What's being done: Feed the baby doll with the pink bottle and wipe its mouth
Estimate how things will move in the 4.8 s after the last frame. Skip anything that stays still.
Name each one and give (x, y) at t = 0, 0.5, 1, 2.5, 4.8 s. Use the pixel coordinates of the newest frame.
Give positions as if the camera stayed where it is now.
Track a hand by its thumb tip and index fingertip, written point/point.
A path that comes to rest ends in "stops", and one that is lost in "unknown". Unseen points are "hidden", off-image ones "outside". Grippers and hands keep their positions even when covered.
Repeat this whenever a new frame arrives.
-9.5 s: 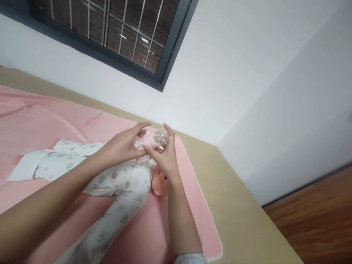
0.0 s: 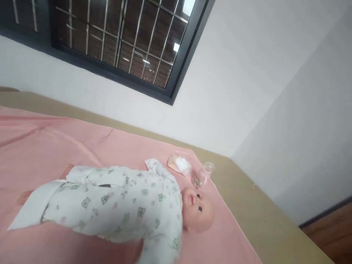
pink baby bottle: (200, 178) (200, 178) (200, 178) (200, 176) (124, 152)

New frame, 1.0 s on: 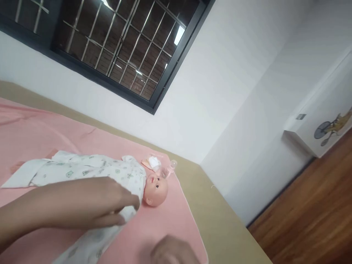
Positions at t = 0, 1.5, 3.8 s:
pink baby bottle: (167, 172) (167, 170) (104, 146)
left hand: (119, 218)/(122, 223) (133, 157)/(137, 156) (101, 143)/(106, 134)
right hand: (163, 245)/(157, 247) (169, 164)/(173, 159) (164, 171)/(171, 167)

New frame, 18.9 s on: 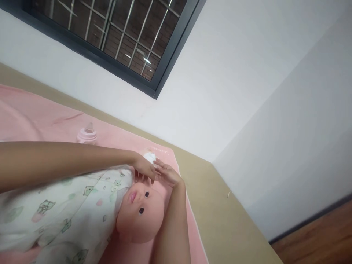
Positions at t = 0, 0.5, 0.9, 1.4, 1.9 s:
baby doll in white pajamas: (69, 213) (67, 205) stops
white wipe: (150, 158) (150, 153) (146, 152) (130, 151) (116, 179)
left hand: (158, 186)/(150, 188) (148, 161)/(145, 149) (150, 153)/(146, 153) (131, 150)/(138, 141) (126, 174)/(122, 177)
right hand: (157, 167)/(154, 162) (163, 163)/(156, 157) (165, 163)/(155, 156) (151, 167)/(143, 164) (150, 168)/(142, 166)

